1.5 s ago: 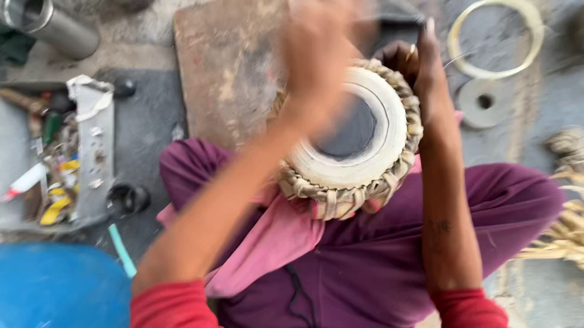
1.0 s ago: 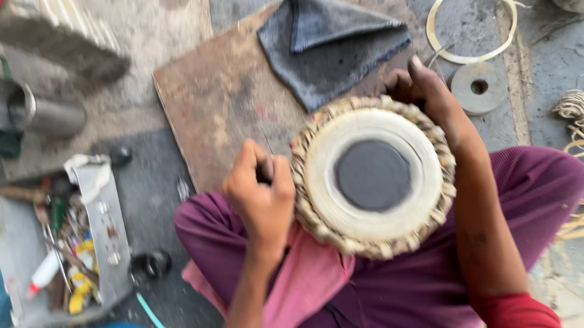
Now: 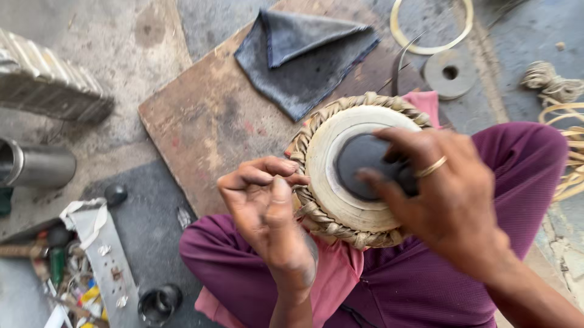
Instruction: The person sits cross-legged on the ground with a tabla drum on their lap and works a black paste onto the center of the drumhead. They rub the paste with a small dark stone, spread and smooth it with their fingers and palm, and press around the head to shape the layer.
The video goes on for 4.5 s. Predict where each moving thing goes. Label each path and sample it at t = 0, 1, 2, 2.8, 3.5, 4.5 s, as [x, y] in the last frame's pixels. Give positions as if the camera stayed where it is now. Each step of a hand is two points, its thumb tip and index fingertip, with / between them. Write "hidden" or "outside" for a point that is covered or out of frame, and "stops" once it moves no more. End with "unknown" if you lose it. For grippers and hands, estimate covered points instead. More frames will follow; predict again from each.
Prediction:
tabla drum: [365, 170] [364, 171] [372, 169] [378, 171] [372, 175] [370, 174]
smooth black rubbing stone: [403, 175] [426, 168] [434, 160] [411, 107] hidden hidden
left hand: [291, 174]/[274, 164] [339, 153]/[316, 121] outside/[461, 231] [328, 154]/[304, 114] [309, 134]/[316, 120] [313, 134]/[324, 109]
right hand: [361, 179]/[381, 134] [390, 154]/[413, 84] [530, 102]/[465, 83] [364, 126]/[376, 84] [324, 134]/[315, 99] [315, 260]/[298, 249]

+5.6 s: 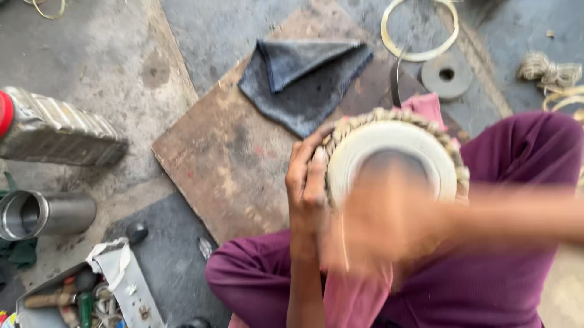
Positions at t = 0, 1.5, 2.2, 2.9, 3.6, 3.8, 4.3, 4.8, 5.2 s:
tabla drum: [392, 178] [397, 187] [394, 182] [396, 182] [390, 187] stops
smooth black rubbing stone: hidden hidden hidden [491, 263] hidden hidden hidden [481, 250] [465, 267]
left hand: [317, 155]/[332, 127] [313, 155]/[315, 138] [312, 156]/[312, 142] [355, 208]/[363, 202] [430, 239]/[390, 201] [422, 261]/[391, 224] [443, 302]/[344, 249] [429, 260]/[396, 216] [367, 235]/[305, 215]
right hand: [344, 245]/[336, 237] [343, 185]/[345, 183] [434, 57]/[437, 63] [475, 244]/[480, 238] [468, 239]/[472, 240] [464, 238]/[470, 240] [461, 237]/[466, 240] [460, 236]/[466, 238] [445, 278]/[447, 265]

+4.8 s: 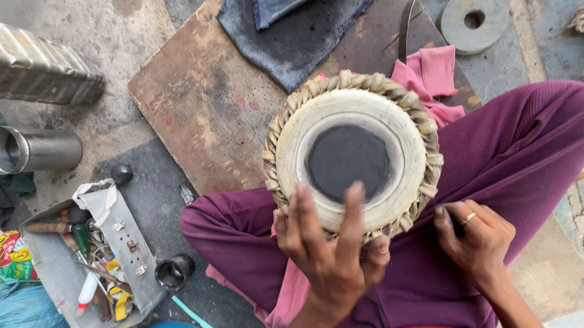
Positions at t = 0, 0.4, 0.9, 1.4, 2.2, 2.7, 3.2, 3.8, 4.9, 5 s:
smooth black rubbing stone: [454, 225] [426, 243] [366, 281] [366, 281] [386, 255] [393, 278] [389, 249] [408, 257] [418, 200] [395, 203]
left hand: [384, 236]/[354, 191] [318, 208]/[257, 180] [282, 169]/[267, 126] [293, 190]/[277, 148] [393, 274]/[390, 245] [418, 292]/[397, 259] [344, 251]/[390, 214] [376, 276]/[377, 206] [358, 223]/[292, 226] [339, 197]/[267, 183]
right hand: [439, 207]/[444, 210] [410, 247]/[414, 236] [407, 253]/[448, 194] [376, 233]/[377, 197] [393, 215]/[363, 207] [386, 216]/[421, 207] [531, 208]/outside [405, 252]/[427, 263] [450, 109]/[387, 137] [401, 116]/[358, 106]

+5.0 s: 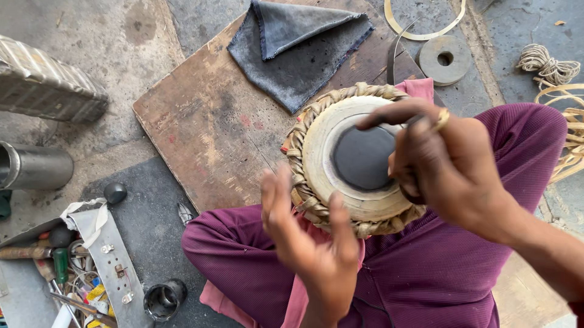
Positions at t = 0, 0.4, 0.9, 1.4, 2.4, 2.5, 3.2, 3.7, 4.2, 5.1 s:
tabla drum: [361, 159] [382, 144] [402, 131] [408, 128] [411, 122] [403, 125] [416, 116] [419, 117] [421, 119] [401, 118]
smooth black rubbing stone: [413, 185] [368, 161] hidden hidden hidden hidden hidden hidden hidden hidden
left hand: [353, 196]/[292, 180] [349, 176]/[304, 143] [390, 177]/[374, 144] [389, 164]/[374, 127] [407, 142]/[369, 129] [407, 142]/[364, 127] [416, 141]/[378, 130] [422, 140]/[383, 126] [424, 138]/[386, 122] [392, 147]/[354, 137]
right hand: [411, 116]/[371, 114] [370, 145]/[353, 108] [427, 112]/[428, 99] [468, 42]/[472, 8] outside [387, 29]/[378, 29] [376, 51]/[382, 57] [377, 31]/[377, 31] [379, 11]/[402, 31] [358, 85]/[359, 81]

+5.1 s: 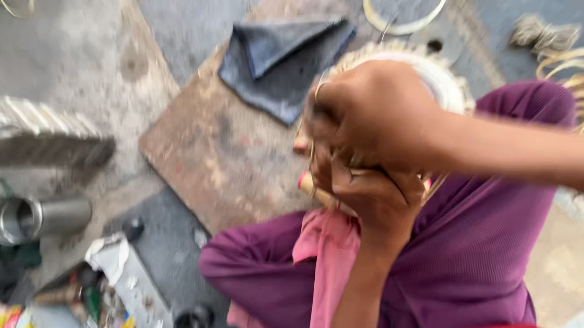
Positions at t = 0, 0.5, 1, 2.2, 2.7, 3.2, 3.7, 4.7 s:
tabla drum: [388, 123] [384, 132] [385, 155] [362, 165] [362, 165] [362, 165] [362, 165] [353, 169]
smooth black rubbing stone: hidden [347, 83] hidden [420, 96] [428, 94] [350, 174] [360, 183] hidden
left hand: [385, 150]/[345, 147] [387, 148]/[344, 145] [358, 195]/[316, 189] [352, 241]/[314, 222] [350, 256]/[316, 238] [403, 218]/[330, 200] [414, 173]/[365, 163] [357, 109]/[342, 124]
right hand: [345, 91]/[345, 88] [351, 58]/[367, 60] [423, 1]/outside [428, 42]/[421, 66] [462, 32]/[447, 52] [377, 154]/[335, 141] [466, 8]/[401, 21] [379, 49]/[347, 59]

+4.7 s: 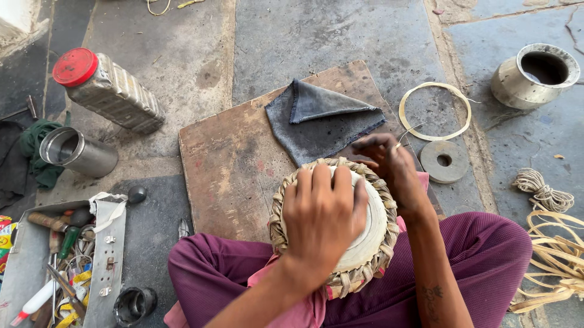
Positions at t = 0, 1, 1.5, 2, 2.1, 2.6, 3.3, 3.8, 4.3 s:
left hand: [353, 179]/[337, 185] [350, 146]/[343, 153] [351, 154]/[343, 159] [395, 206]/[386, 209] [353, 153]/[345, 158] [412, 207]/[405, 211] [343, 137]/[338, 140] [354, 145]/[349, 147] [399, 188]/[395, 190]
right hand: [394, 145]/[369, 142] [365, 140]/[354, 150] [361, 142]/[357, 158] [369, 152]/[365, 165] [371, 148]/[368, 169] [379, 157]/[373, 174] [380, 149]/[382, 174] [380, 148]/[378, 169] [378, 147]/[377, 171]

